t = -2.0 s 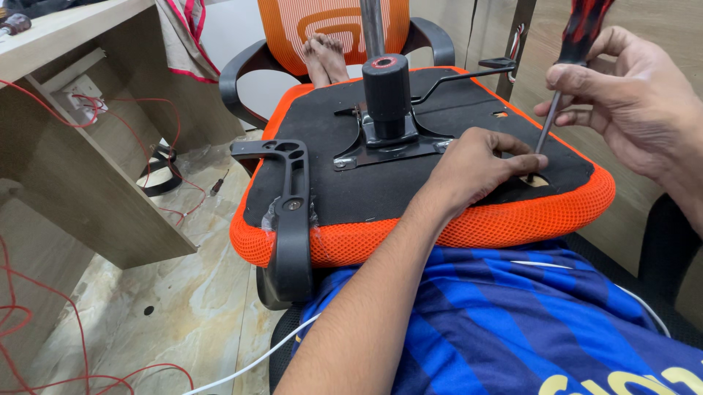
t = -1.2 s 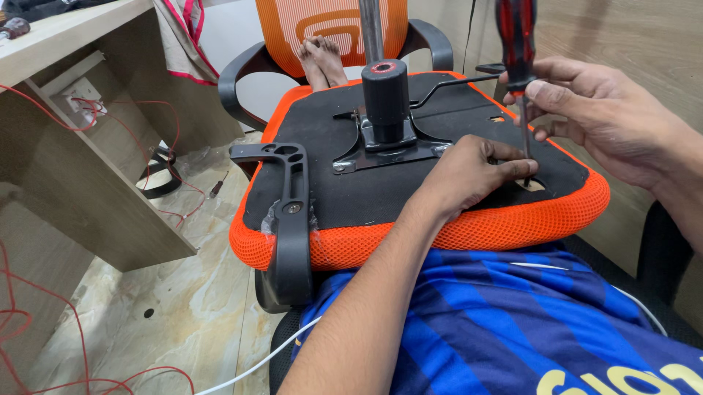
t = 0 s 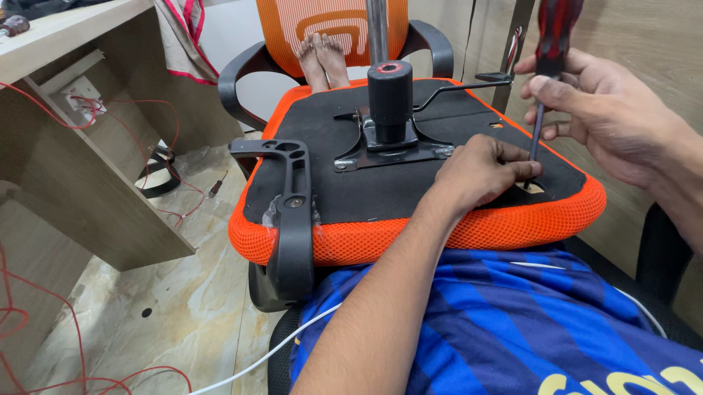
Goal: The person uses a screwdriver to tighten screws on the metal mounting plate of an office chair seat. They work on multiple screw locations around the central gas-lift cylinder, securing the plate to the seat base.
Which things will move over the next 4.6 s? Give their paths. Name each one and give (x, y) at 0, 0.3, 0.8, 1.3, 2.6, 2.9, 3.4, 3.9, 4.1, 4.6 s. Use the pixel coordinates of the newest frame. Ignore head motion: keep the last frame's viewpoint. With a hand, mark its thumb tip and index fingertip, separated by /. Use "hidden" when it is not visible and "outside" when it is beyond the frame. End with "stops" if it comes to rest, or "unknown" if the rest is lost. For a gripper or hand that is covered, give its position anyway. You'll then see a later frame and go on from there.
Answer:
red and black screwdriver: (548, 68) (528, 74) (534, 78) (552, 72) (537, 76) (537, 77) (550, 72) (544, 73) (537, 80) (553, 78)
left hand: (537, 174)/(528, 172) (546, 181)/(532, 178) (542, 174)/(535, 174) (544, 173)/(536, 170) (544, 178)/(533, 175) (549, 186)/(533, 180) (538, 179)/(534, 167) (542, 174)/(538, 176) stops
right hand: (539, 87)/(525, 80) (532, 100)/(525, 76) (535, 99)/(525, 83) (552, 90)/(537, 75) (528, 108)/(522, 93) (531, 117)/(534, 99) (542, 97)/(521, 88) (541, 92)/(520, 82) (534, 103)/(525, 86) (542, 102)/(526, 90)

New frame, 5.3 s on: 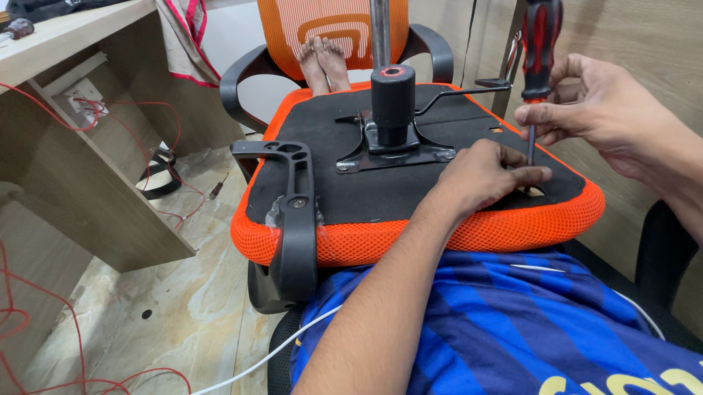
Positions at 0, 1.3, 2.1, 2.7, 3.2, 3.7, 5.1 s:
red and black screwdriver: (537, 82) (525, 90) (522, 92) (539, 88) (562, 90) (557, 86) (557, 85)
left hand: (546, 179)/(528, 175) (541, 170)/(534, 176) (537, 174)/(530, 173) (540, 178)/(533, 172) (541, 177)/(534, 169) (540, 177)/(528, 173) (527, 173)/(533, 180)
right hand: (529, 110)/(537, 90) (533, 119)/(516, 114) (519, 124)/(505, 104) (521, 121)/(512, 101) (523, 111)/(537, 86) (534, 106)/(543, 78) (564, 94)/(539, 89)

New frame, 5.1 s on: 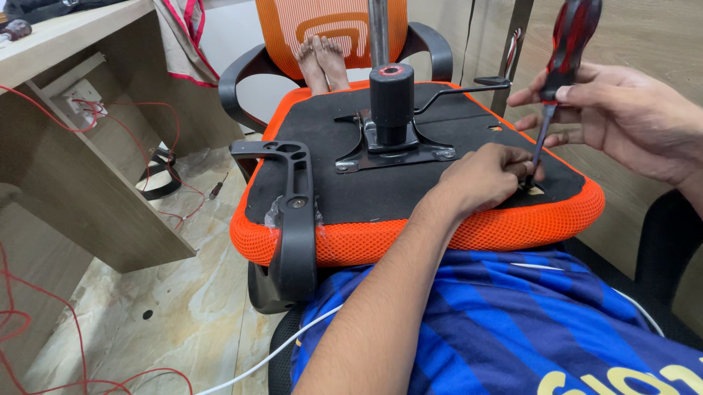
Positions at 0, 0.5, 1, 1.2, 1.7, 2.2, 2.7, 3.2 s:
red and black screwdriver: (557, 82) (556, 81) (562, 85) (546, 84) (582, 88) (556, 82) (546, 84) (569, 88)
left hand: (528, 171)/(534, 178) (534, 168)/(534, 155) (536, 165)/(533, 152) (529, 165)/(536, 166) (546, 166)/(541, 154) (546, 165)/(539, 129) (531, 166)/(529, 150) (543, 167)/(527, 158)
right hand: (564, 91)/(539, 87) (548, 97)/(528, 87) (536, 110)/(524, 98) (553, 102)/(534, 87) (538, 106)/(535, 100) (549, 102)/(537, 88) (557, 90)/(529, 94) (529, 105)/(537, 94)

